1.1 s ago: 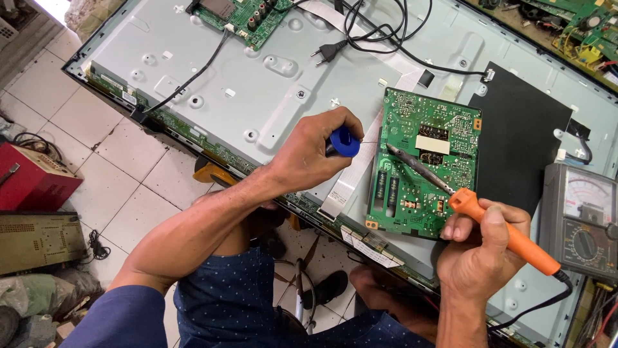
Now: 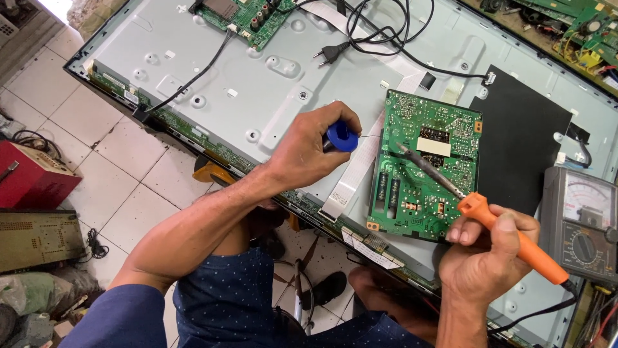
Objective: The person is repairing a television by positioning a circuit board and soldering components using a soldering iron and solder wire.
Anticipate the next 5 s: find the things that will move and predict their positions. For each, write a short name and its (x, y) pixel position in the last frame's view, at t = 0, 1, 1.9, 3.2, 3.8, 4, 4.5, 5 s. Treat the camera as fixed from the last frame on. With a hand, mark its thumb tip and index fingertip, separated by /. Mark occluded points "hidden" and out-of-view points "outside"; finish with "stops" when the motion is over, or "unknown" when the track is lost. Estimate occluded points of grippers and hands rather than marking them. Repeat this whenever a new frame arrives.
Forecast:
orange-handled soldering iron: (480, 211) (467, 204) (465, 205) (464, 206) (464, 206) (464, 207) (543, 236) (578, 255)
blue solder wire spool: (341, 137) (341, 138) (345, 138) (347, 140) (343, 133) (343, 133) (345, 124) (351, 119)
left hand: (350, 149)/(357, 133) (349, 148)/(357, 132) (351, 149)/(359, 133) (353, 150)/(361, 134) (353, 143)/(358, 127) (354, 142)/(359, 127) (361, 134)/(363, 113) (359, 134)/(364, 101)
right hand: (501, 217)/(492, 215) (487, 212)/(483, 211) (485, 212)/(480, 212) (483, 212)/(480, 213) (483, 212)/(478, 212) (484, 213)/(479, 212) (563, 261)/(556, 244) (594, 284)/(590, 260)

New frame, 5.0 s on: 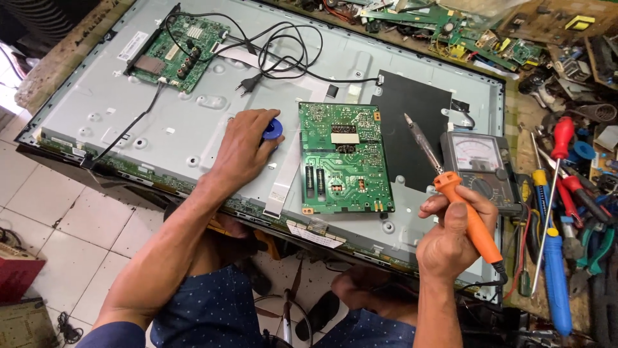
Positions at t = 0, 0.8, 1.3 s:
orange-handled soldering iron: (450, 187) (463, 192) outside
right hand: (462, 203)/(461, 189) (473, 208)/(475, 195) outside

